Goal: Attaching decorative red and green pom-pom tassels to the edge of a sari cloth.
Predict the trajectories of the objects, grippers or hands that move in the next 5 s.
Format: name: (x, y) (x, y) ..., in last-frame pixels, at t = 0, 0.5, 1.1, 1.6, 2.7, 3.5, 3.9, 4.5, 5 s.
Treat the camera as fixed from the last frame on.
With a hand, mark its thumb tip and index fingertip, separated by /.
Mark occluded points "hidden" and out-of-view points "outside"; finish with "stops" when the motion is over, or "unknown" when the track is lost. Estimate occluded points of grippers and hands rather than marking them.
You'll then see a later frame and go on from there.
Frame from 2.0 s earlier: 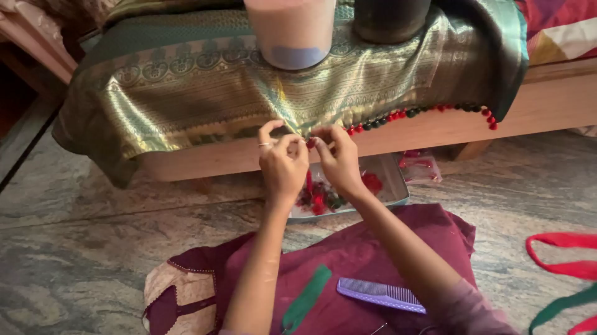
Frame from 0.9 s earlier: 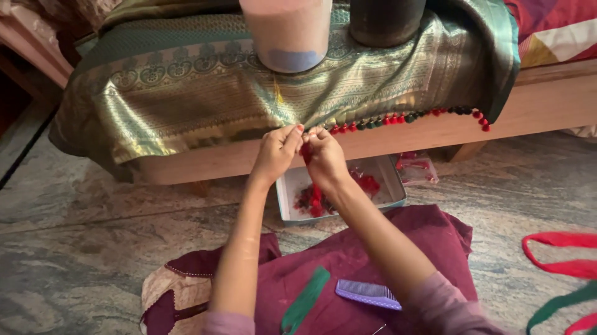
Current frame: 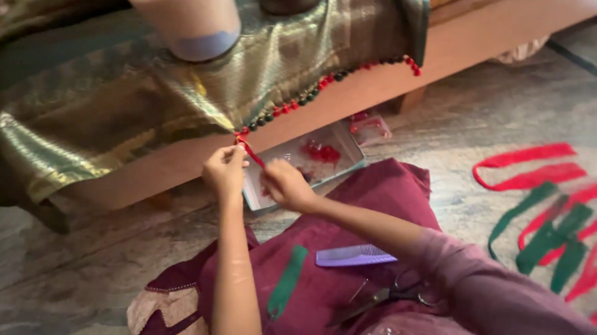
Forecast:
black-handled metal scissors: (384, 297) (384, 297) (391, 295) (408, 280) (299, 177) (292, 174) (293, 176) (314, 177) (316, 164)
short red thread bundle: (255, 156) (250, 150) (250, 151) (239, 146) (239, 151) (243, 160) (248, 170) (245, 159) (247, 170)
left hand: (240, 144)/(241, 149) (243, 142)/(219, 143) (233, 139)/(210, 129) (235, 141)/(216, 136) (216, 139)/(219, 140) (216, 146)/(221, 147) (217, 146)/(221, 147) (229, 139)/(231, 138) (232, 141)/(242, 143)
right hand: (266, 182)/(267, 181) (364, 310)/(359, 301) (433, 318)/(401, 298) (433, 284)/(432, 273) (306, 192)/(310, 195) (300, 188)/(309, 192) (302, 191)/(308, 195) (327, 194)/(331, 195) (329, 182)/(343, 171)

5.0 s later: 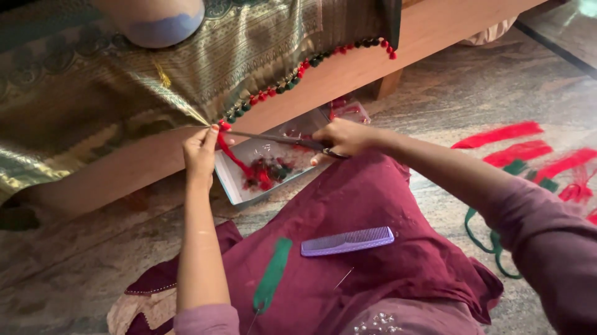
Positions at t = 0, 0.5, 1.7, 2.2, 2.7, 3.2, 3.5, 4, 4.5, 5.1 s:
black-handled metal scissors: (298, 142) (282, 120) (261, 119) (270, 117) (327, 172) (338, 253) stops
short red thread bundle: (232, 155) (229, 171) (227, 159) (235, 168) (230, 162) (239, 165) (255, 164) (348, 203) (345, 195) (345, 192)
left hand: (215, 126)/(225, 128) (214, 135)/(225, 135) (215, 137)/(226, 137) (217, 137)/(227, 136) (210, 141)/(218, 139) (221, 142)/(230, 139) (223, 142)/(231, 138) (218, 160)/(219, 162) (202, 127)/(203, 127) (212, 124)/(215, 123)
right hand: (314, 162)/(328, 152) (317, 146)/(331, 121) (300, 143)/(308, 120) (302, 141)/(313, 121) (346, 201)/(355, 187) (360, 255)/(341, 246) (279, 194)/(272, 173) (373, 199)/(377, 202) (373, 190)/(372, 196) (368, 187)/(372, 192)

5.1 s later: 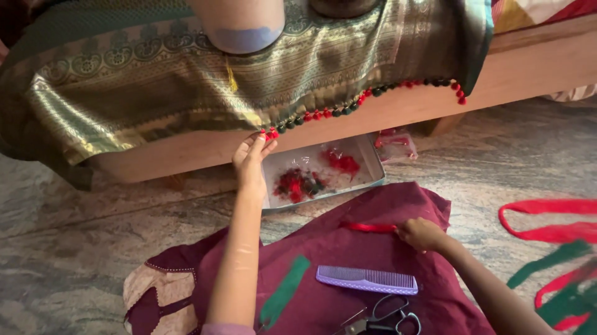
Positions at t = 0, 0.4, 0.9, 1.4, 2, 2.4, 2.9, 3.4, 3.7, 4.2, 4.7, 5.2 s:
short red thread bundle: (371, 227) (372, 227) (371, 230) (370, 231) (359, 209) (330, 189) (287, 190) (294, 191) (283, 182) (281, 178) (281, 181) (280, 188)
left hand: (261, 136)/(263, 134) (261, 137)/(261, 135) (256, 136)/(256, 134) (247, 135)/(251, 132) (257, 134)/(262, 133) (258, 134)/(261, 136) (259, 137)/(264, 135) (248, 131)/(250, 135) (254, 134)/(256, 138) (254, 134)/(255, 139) (256, 135)/(257, 137) (255, 130)/(258, 135)
right hand: (396, 229)/(399, 235) (398, 229)/(401, 235) (399, 232)/(403, 240) (397, 233)/(401, 241) (368, 207)/(364, 206) (327, 171)/(324, 167) (271, 139)/(274, 139) (278, 164)/(274, 159) (270, 148)/(270, 144) (266, 146)/(268, 144) stops

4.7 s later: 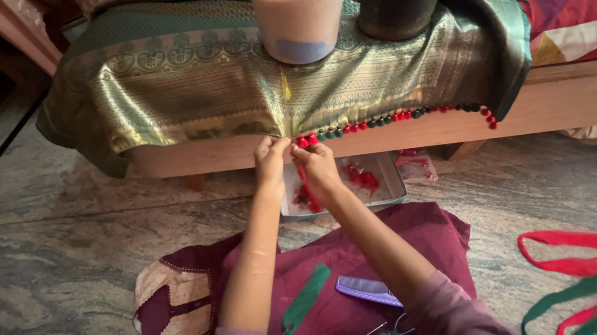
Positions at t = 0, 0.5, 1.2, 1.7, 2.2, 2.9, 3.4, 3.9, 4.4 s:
short red thread bundle: (306, 186) (305, 193) (306, 188) (299, 168) (300, 167) (301, 166) (314, 172) (311, 163) (310, 168)
left hand: (286, 139)/(286, 141) (287, 133)/(289, 139) (283, 126)/(294, 124) (289, 121)/(300, 129) (286, 121)/(293, 134) (276, 135)/(279, 139) (302, 135)/(309, 125) (295, 134)/(303, 127) (296, 140)/(305, 133)
right hand: (293, 147)/(292, 150) (295, 150)/(294, 148) (288, 141)/(299, 120) (303, 132)/(299, 129) (303, 133)/(298, 136) (313, 134)/(306, 136) (307, 118)/(301, 114) (305, 106)/(302, 104) (311, 95)/(311, 95)

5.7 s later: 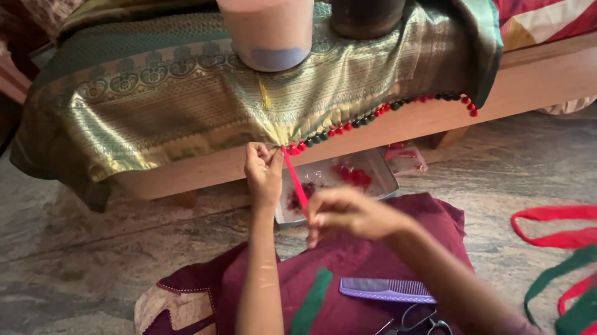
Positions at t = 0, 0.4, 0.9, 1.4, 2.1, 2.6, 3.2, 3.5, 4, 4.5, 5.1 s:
purple plastic comb: (388, 290) (388, 290) (388, 290) (388, 290) (366, 266) (377, 148) (365, 180) (364, 167) (378, 240) (388, 277) (388, 277)
short red thread bundle: (297, 184) (285, 183) (281, 173) (289, 172) (292, 168) (292, 175) (289, 171) (293, 171) (289, 174) (287, 186) (293, 173)
left hand: (281, 150)/(269, 155) (280, 153)/(271, 161) (278, 156)/(270, 143) (279, 143)/(284, 143) (278, 142)/(284, 143) (275, 141)/(281, 143) (282, 144)/(284, 152) (283, 144)/(288, 147) (284, 145)/(292, 150) (286, 160)/(293, 162) (284, 143)/(290, 147)
right hand: (317, 219)/(315, 226) (290, 201)/(290, 205) (284, 138)/(279, 146) (286, 159)/(285, 157) (380, 272)/(372, 267) (325, 144)/(313, 138) (326, 162)/(320, 151) (321, 154)/(307, 155) (360, 233)/(343, 226) (304, 166)/(297, 163) (289, 152)/(283, 158)

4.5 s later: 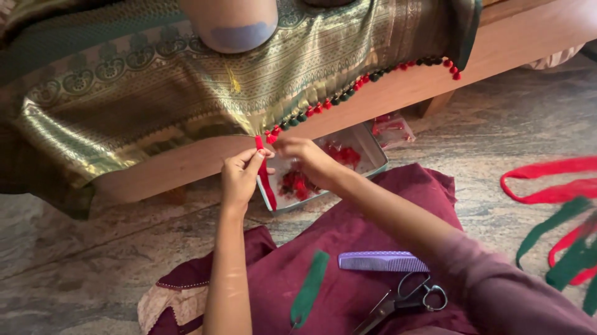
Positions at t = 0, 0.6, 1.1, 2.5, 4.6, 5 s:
short red thread bundle: (266, 179) (272, 165) (271, 165) (263, 171) (252, 165) (255, 164)
left hand: (261, 152)/(270, 153) (258, 135)/(265, 138) (262, 138)/(260, 136) (253, 144)/(255, 140) (240, 142)/(241, 139) (243, 143)/(244, 139)
right hand: (282, 157)/(274, 155) (265, 144)/(260, 151) (279, 146)/(276, 136) (249, 104)/(251, 110) (402, 243)/(387, 247) (460, 301)/(441, 315)

